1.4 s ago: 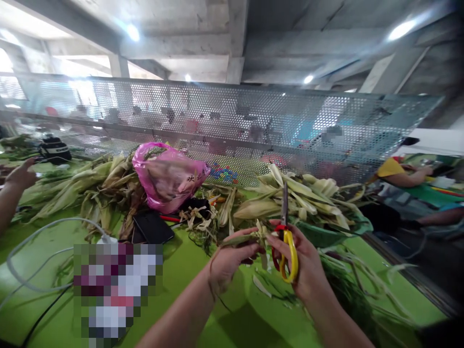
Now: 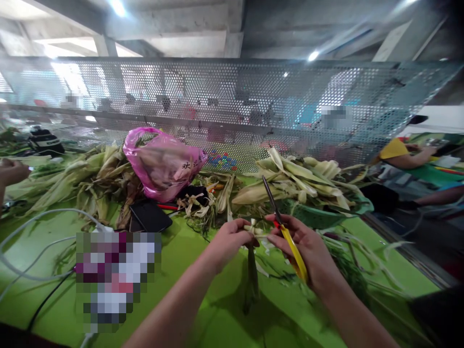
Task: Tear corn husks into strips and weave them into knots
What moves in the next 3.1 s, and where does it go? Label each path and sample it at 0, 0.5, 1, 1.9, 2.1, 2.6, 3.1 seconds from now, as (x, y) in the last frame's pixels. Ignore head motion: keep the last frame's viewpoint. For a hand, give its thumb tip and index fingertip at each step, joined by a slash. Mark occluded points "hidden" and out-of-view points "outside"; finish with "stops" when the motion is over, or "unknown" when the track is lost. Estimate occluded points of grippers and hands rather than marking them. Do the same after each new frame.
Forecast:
scissors with yellow and red handles: (284, 233) (283, 228) (262, 243) stops
woven corn husk knot: (254, 234) (242, 225) (227, 210) (234, 216) (233, 216) stops
left hand: (255, 237)/(255, 232) (256, 226)/(252, 225) (233, 207)/(231, 214) (245, 213)/(239, 217) (244, 213)/(238, 215) stops
right hand: (267, 236)/(268, 219) (270, 229)/(269, 216) (251, 244)/(244, 231) (252, 244)/(244, 225) (252, 243)/(244, 224) (251, 242)/(243, 225) (249, 242)/(243, 235)

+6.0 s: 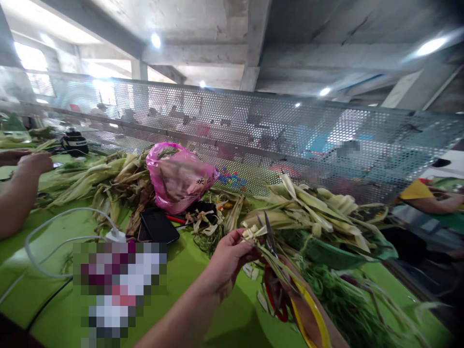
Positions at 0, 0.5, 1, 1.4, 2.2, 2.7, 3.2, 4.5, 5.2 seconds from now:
scissors with yellow and red handles: hidden hidden hidden (276, 277) (285, 297) stops
woven corn husk knot: (252, 237) (252, 235) (251, 234) (247, 232) (268, 256) (272, 264) (279, 261) (257, 241) (266, 248)
left hand: (258, 241)/(254, 236) (258, 240)/(254, 236) (258, 239)/(252, 235) (252, 236)/(248, 230) (272, 257)/(264, 255) (283, 281)/(269, 268) (279, 276)/(271, 267) (268, 254)/(257, 255) (270, 264)/(261, 264)

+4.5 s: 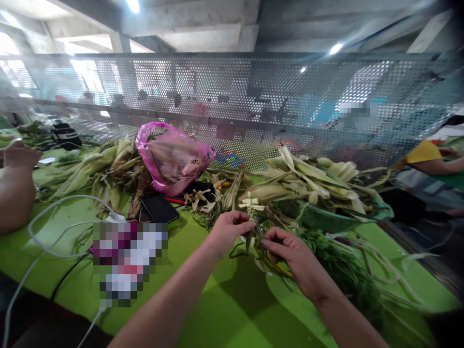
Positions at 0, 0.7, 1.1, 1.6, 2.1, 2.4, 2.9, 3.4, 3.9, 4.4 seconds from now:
woven corn husk knot: (252, 212) (262, 218) (262, 216) (257, 221) (255, 222) (254, 221) (255, 220) (257, 223) (251, 216) (245, 213)
left hand: (261, 223)/(253, 224) (265, 231)/(257, 232) (261, 227)/(259, 228) (265, 230)/(260, 232) (264, 232)/(261, 232) (264, 230)/(260, 231) (266, 231)/(261, 232) (263, 232)/(264, 229) (256, 225)/(254, 227) (253, 218)/(245, 219)
right hand: (260, 239)/(266, 246) (260, 236)/(263, 240) (262, 238)/(266, 243) (260, 240)/(259, 241) (259, 241)/(260, 242) (260, 239)/(260, 240) (259, 246)/(260, 241) (261, 238)/(267, 239) (259, 235)/(258, 234) (263, 235)/(267, 230)

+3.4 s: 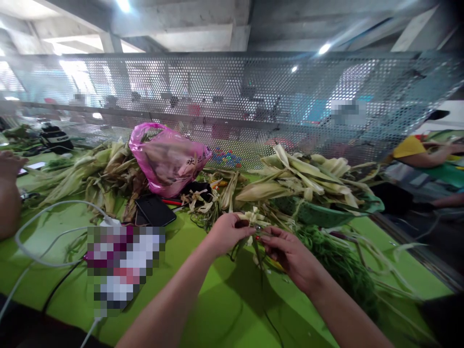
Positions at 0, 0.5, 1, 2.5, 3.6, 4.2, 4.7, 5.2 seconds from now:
woven corn husk knot: (254, 221) (248, 215) (242, 212) (249, 217) (270, 232) (269, 232) (258, 216) (263, 220)
left hand: (260, 230)/(261, 228) (253, 223)/(251, 226) (250, 216)/(242, 218) (260, 224)/(251, 230) (267, 244)/(266, 241) (267, 249)/(267, 247) (263, 229)/(257, 224) (260, 232)/(260, 231)
right hand: (259, 237)/(264, 237) (256, 234)/(256, 233) (261, 233)/(264, 228) (257, 234)/(257, 238) (271, 225)/(275, 232) (272, 225)/(275, 232) (261, 232)/(262, 232) (268, 228)/(266, 221)

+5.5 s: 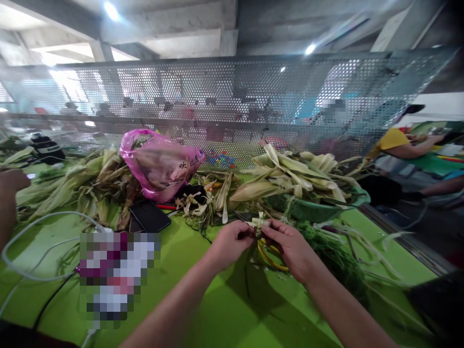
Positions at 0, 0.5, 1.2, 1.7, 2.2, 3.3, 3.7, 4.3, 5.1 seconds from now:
woven corn husk knot: (259, 227) (256, 227) (254, 224) (254, 226) (254, 227) (258, 231) (261, 227) (263, 226) (277, 229)
left hand: (254, 241)/(257, 240) (254, 227)/(249, 227) (256, 225)/(249, 220) (257, 227)/(250, 222) (260, 229)/(251, 225) (260, 239)/(258, 233) (261, 237)/(256, 233) (262, 245)/(260, 234) (267, 242)/(265, 235)
right hand: (262, 224)/(262, 229) (256, 228)/(256, 231) (264, 223)/(264, 222) (264, 224)/(265, 224) (262, 225)/(262, 223) (261, 224)/(263, 231) (264, 222)/(265, 224) (267, 222)/(269, 223) (283, 222)/(273, 214)

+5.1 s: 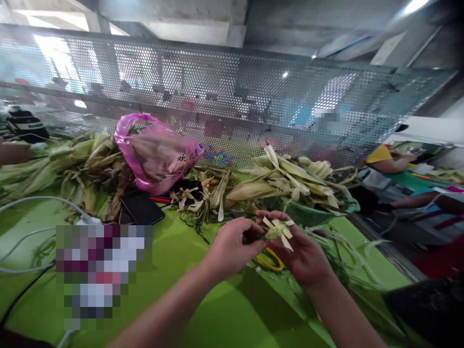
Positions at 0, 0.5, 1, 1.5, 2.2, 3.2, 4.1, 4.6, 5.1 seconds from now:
woven corn husk knot: (277, 231) (271, 229) (266, 226) (253, 213) (251, 214) (246, 215) (238, 210) (228, 202) (221, 200)
left hand: (266, 243)/(264, 236) (264, 239)/(265, 237) (262, 242)/(258, 241) (256, 228)/(250, 222) (255, 229)/(248, 226) (256, 227)/(243, 228) (249, 218)/(237, 223) (236, 208)/(227, 213) (229, 206)/(221, 210)
right hand: (284, 224)/(274, 215) (272, 233)/(268, 219) (269, 228)/(270, 220) (254, 232)/(256, 232) (255, 234)/(258, 231) (251, 235)/(254, 240) (245, 238)/(247, 239) (239, 246)/(242, 246) (238, 241)/(236, 241)

